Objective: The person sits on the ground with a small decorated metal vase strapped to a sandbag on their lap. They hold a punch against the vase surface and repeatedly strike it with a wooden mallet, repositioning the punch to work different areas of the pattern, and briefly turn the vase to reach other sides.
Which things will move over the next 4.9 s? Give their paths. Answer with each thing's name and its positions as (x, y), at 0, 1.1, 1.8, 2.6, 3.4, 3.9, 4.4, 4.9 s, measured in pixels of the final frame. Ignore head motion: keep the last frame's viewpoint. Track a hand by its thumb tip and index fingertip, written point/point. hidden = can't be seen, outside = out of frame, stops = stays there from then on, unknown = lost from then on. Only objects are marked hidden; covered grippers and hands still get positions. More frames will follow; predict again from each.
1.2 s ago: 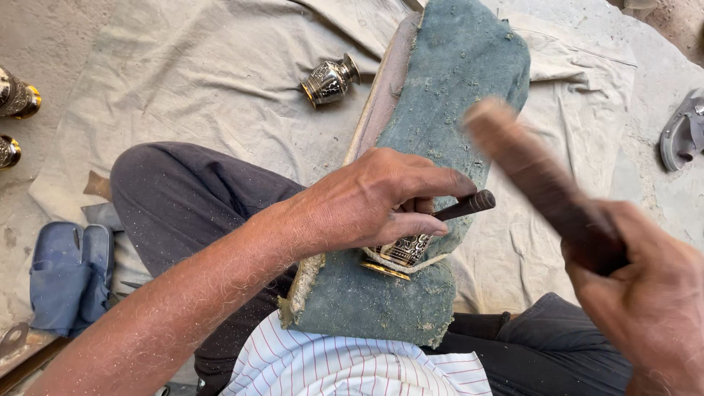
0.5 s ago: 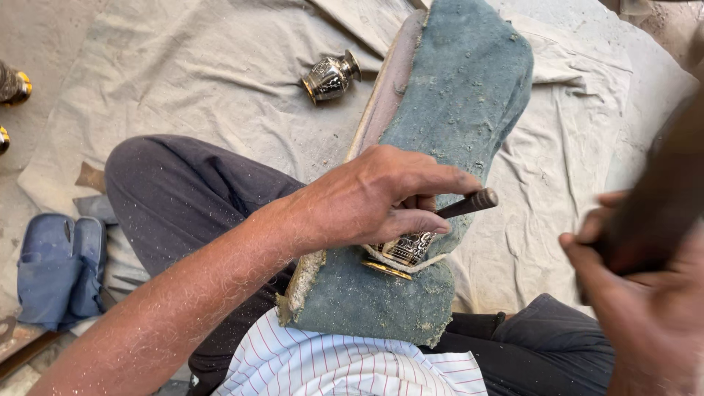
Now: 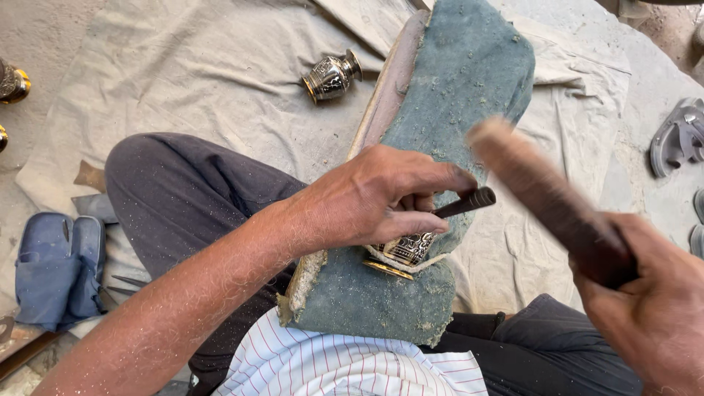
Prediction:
wooden mallet: (553, 204) (662, 282) (660, 214) (678, 238) (645, 176) (703, 166) (587, 192) outside
dark metal punch: (460, 206) (459, 196) (466, 203) (466, 195) (459, 190) (459, 188) (455, 187) (454, 184)
left hand: (441, 233)/(469, 187) (443, 226)/(470, 177) (449, 231)/(488, 183) (447, 225)/(479, 176) (441, 219)/(467, 174) (441, 218)/(471, 169) (441, 221)/(465, 167) (431, 215)/(458, 162)
right hand: (571, 250)/(585, 228) (599, 283)/(633, 256) (583, 267)/(602, 224) (596, 259)/(626, 231) (594, 237)/(615, 214) (583, 213)/(620, 177) (608, 250)/(626, 220) (626, 230)/(672, 198)

